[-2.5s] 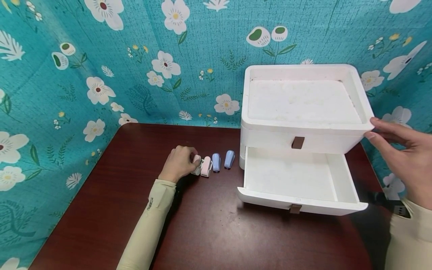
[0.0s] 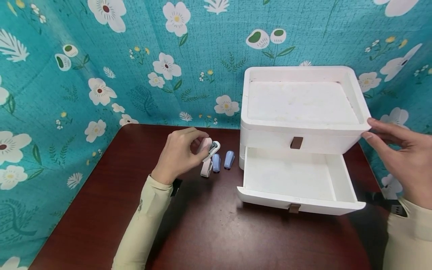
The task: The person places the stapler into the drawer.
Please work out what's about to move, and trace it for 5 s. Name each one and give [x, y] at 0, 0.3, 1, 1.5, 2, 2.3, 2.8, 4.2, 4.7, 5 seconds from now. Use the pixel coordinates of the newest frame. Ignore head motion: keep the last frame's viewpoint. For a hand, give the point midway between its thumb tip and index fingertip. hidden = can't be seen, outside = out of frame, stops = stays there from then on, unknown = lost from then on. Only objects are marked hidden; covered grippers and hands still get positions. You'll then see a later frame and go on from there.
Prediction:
small pink stapler: [210, 147] [217, 144] [240, 143] [257, 143] [278, 147] [292, 149] [308, 163] [319, 185] [316, 187] [315, 186]
left hand: [212, 142] [219, 139] [244, 137] [263, 140] [284, 145] [298, 148] [309, 163] [333, 176] stops

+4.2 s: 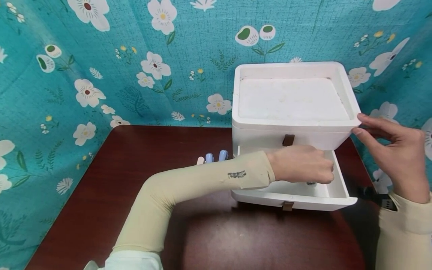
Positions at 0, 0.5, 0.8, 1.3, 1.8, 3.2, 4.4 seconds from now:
small pink stapler: [311, 182] [308, 185] [307, 184] [306, 183] hidden [305, 172] [305, 172]
left hand: [325, 173] [325, 175] [324, 175] [323, 175] [326, 178] [314, 158] [259, 145]

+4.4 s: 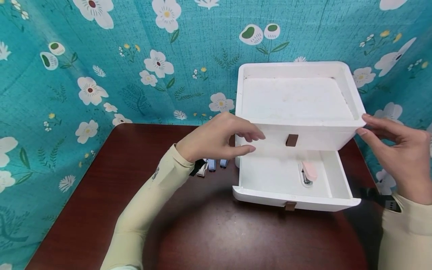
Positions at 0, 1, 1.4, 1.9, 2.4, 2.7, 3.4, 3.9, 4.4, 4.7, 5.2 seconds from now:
small pink stapler: [202, 170] [202, 170] [202, 170] [202, 167] [202, 166] [202, 166] [202, 165] [202, 166] [201, 160] [207, 160] [218, 156]
left hand: [263, 144] [222, 144] [215, 149] [209, 156] [208, 158] [208, 159] [205, 159] [205, 159] [203, 155] [208, 157] [213, 153]

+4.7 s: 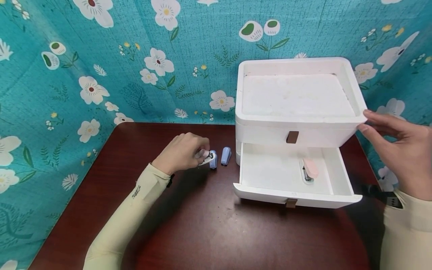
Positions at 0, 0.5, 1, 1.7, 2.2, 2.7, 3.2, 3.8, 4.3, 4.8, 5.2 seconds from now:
small pink stapler: [206, 157] [214, 153] [221, 150] [240, 153] [257, 158] [267, 166] [276, 171] hidden hidden hidden hidden
left hand: [208, 154] [214, 151] [218, 148] [236, 149] [256, 151] [269, 155] [282, 158] [296, 166] [306, 172] [305, 173] [301, 170]

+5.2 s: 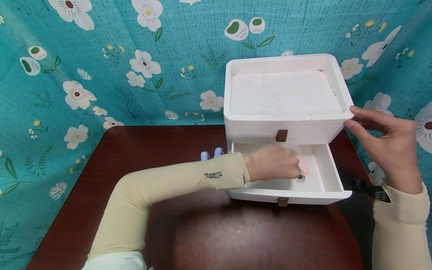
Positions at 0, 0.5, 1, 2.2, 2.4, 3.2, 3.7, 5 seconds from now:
left hand: [291, 168] [289, 161] [270, 151] [240, 153] [237, 155] [231, 163] [232, 178] [235, 191]
right hand: [354, 114] [353, 113] [354, 114] [353, 114] [354, 114] [355, 126] [342, 169] [344, 200]

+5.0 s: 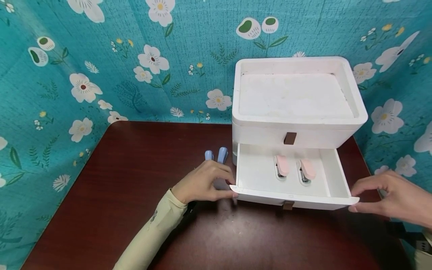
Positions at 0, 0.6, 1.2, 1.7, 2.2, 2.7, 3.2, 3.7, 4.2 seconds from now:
white plastic drawer with brown tab: [290, 181] [289, 171] [286, 162] [283, 155] [282, 152] stops
left hand: [241, 192] [241, 179] [242, 161] [239, 148] [239, 143] [239, 144] [241, 154] [254, 165] [266, 171]
right hand: [352, 206] [347, 187] [346, 166] [343, 154] [342, 149] [341, 149] [346, 147] [349, 145] [362, 136]

